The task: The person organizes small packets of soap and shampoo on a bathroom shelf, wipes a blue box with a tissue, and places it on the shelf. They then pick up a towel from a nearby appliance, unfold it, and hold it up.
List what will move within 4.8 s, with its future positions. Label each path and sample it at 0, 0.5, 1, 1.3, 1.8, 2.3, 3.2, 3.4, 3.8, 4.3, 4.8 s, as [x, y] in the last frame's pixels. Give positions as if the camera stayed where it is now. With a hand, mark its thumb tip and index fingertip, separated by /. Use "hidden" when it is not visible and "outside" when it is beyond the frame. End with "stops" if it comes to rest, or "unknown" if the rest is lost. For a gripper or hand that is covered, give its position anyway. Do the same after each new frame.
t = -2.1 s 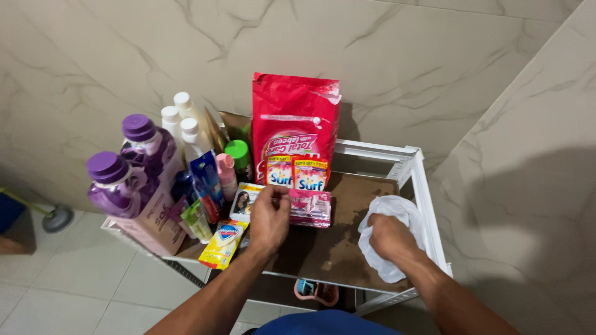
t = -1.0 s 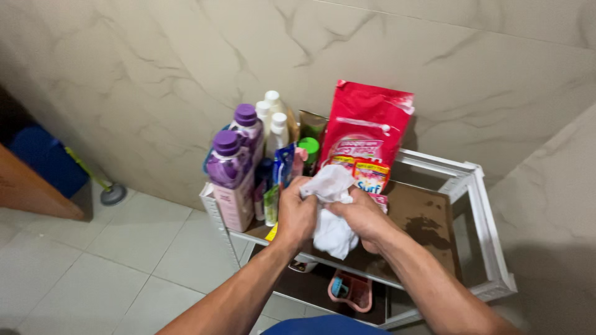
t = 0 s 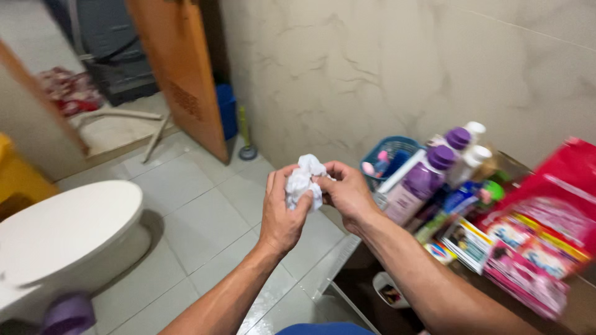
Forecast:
crumpled white cloth: [305, 181] [208, 133] [133, 106] [78, 92] [22, 62] outside outside outside outside outside outside
left hand: [308, 194]/[298, 171] [193, 134]/[183, 128] [124, 91]/[111, 85] [59, 74]/[48, 71] [7, 39]/outside outside outside outside outside outside outside
right hand: [314, 176]/[312, 174] [203, 131]/[205, 109] [124, 82]/[125, 85] [61, 63]/[62, 65] [13, 31]/[9, 29] outside outside outside outside outside outside

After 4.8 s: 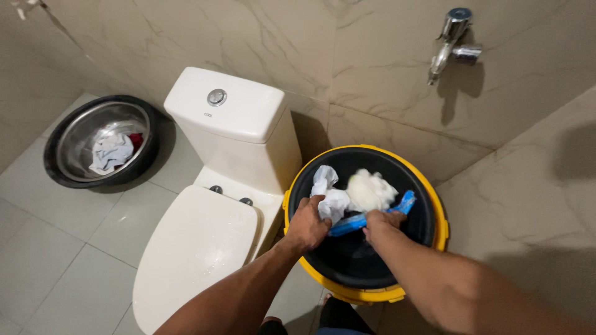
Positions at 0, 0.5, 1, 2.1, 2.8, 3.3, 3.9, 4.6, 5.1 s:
blue detergent bar packet: [367, 219] [371, 201] [354, 221] [304, 206] [281, 213] [249, 231] [231, 250] [213, 243] [198, 237]
white mesh bath sponge: [370, 191] [370, 191] [370, 191] [369, 195] [300, 183] [273, 175] [238, 176] [225, 126] [238, 151]
left hand: [328, 221]/[321, 196] [362, 232]/[349, 195] [361, 209]/[340, 193] [296, 195]/[299, 189] [257, 211]/[263, 194] [204, 244]/[220, 229] [170, 293]/[188, 259] [136, 295]/[153, 259] [103, 281]/[146, 253]
right hand: [368, 212]/[398, 212] [373, 197]/[379, 196] [365, 196]/[358, 199] [382, 186]/[387, 183] [271, 225]/[270, 182] [224, 239]/[215, 201] [153, 321]/[124, 251] [105, 254]/[91, 165] [104, 269]/[120, 189]

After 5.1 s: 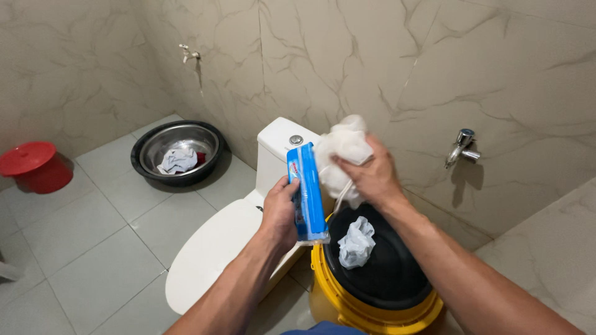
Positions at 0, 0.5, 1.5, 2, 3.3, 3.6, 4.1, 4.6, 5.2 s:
blue detergent bar packet: [307, 194] [305, 187] [283, 177] [296, 187] [300, 188] [295, 188] [266, 186] [278, 199] [290, 225]
white mesh bath sponge: [343, 156] [339, 154] [337, 180] [318, 162] [331, 165] [322, 171] [310, 192] [312, 197] [313, 206]
left hand: [296, 178]/[309, 176] [291, 172]/[306, 171] [269, 169]/[276, 163] [290, 178]/[292, 169] [290, 180]/[298, 176] [280, 173]/[290, 168] [256, 149]/[272, 166] [269, 167]/[280, 167] [282, 190]/[274, 176]
right hand: [332, 157]/[340, 138] [333, 156]/[333, 136] [330, 181]/[336, 167] [316, 163]/[319, 150] [322, 168]/[325, 149] [313, 179]/[320, 162] [302, 192]/[305, 172] [306, 203]/[302, 179] [304, 211]/[296, 190]

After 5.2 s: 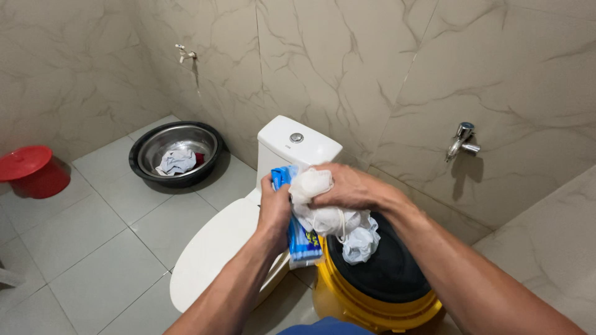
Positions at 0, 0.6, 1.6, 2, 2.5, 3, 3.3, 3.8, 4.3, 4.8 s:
blue detergent bar packet: [298, 219] [288, 242] [282, 202] [294, 196] [288, 181] [294, 184] [291, 184] [287, 185] [274, 181] [276, 176]
white mesh bath sponge: [321, 199] [340, 189] [311, 214] [304, 183] [308, 181] [310, 175] [318, 164] [331, 174] [339, 180] [316, 191]
left hand: [290, 184]/[281, 171] [322, 211]/[317, 205] [263, 168]/[271, 167] [274, 161]/[279, 159] [269, 161]/[273, 154] [267, 163]/[273, 155] [261, 168]/[269, 159] [255, 175]/[261, 166] [242, 176]/[244, 163] [253, 174]/[244, 163]
right hand: [313, 204]/[304, 184] [327, 172]/[320, 174] [300, 215]/[292, 197] [297, 194]/[302, 167] [317, 182]/[305, 161] [309, 177]/[301, 156] [317, 165]/[317, 146] [333, 175]/[323, 159] [337, 178]/[337, 157] [318, 203]/[311, 184]

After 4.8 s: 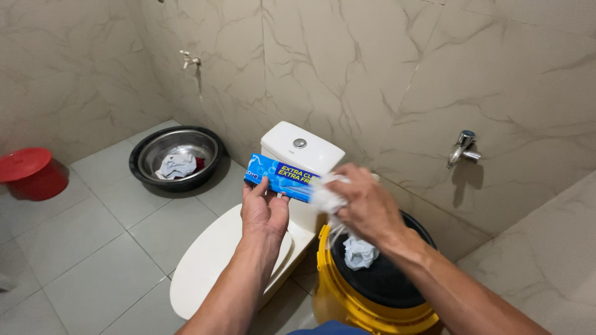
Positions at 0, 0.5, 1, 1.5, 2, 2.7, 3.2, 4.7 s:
blue detergent bar packet: [286, 181] [284, 176] [288, 182] [306, 194] [299, 188] [296, 184] [289, 183] [305, 184]
white mesh bath sponge: [328, 195] [324, 187] [332, 192] [336, 189] [333, 190] [326, 194] [334, 194] [356, 199]
left hand: [263, 178]/[254, 167] [260, 173]/[250, 164] [268, 170]/[265, 159] [290, 174]/[291, 162] [279, 170]/[281, 159] [275, 173]/[273, 163] [263, 180]/[261, 171] [294, 183]/[274, 176]
right hand: [329, 207]/[323, 188] [320, 188]/[319, 175] [332, 191]/[326, 178] [327, 188]/[322, 171] [324, 191]/[324, 175] [335, 203]/[319, 189] [343, 205]/[331, 189] [353, 199]/[357, 182]

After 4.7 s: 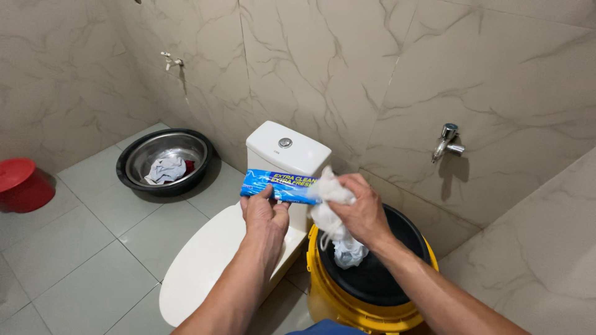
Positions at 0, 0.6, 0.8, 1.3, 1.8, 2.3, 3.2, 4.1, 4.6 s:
blue detergent bar packet: [282, 187] [296, 203] [290, 202] [290, 204] [290, 207] [279, 189] [279, 194] [280, 194] [289, 198]
white mesh bath sponge: [332, 202] [291, 186] [308, 199] [304, 180] [305, 177] [307, 174] [306, 171] [320, 182] [318, 179]
left hand: [270, 187]/[251, 180] [285, 185]/[278, 171] [277, 189]/[268, 173] [276, 183]/[280, 169] [268, 190]/[273, 177] [251, 173]/[255, 164] [251, 175]/[254, 167] [251, 176]/[253, 172] [261, 175]/[268, 168]
right hand: [328, 202]/[332, 184] [304, 194]/[287, 179] [319, 201]/[303, 190] [306, 186]/[291, 169] [315, 181]/[297, 165] [311, 175]/[298, 156] [302, 169]/[299, 151] [314, 177]/[311, 158] [314, 175]/[313, 154]

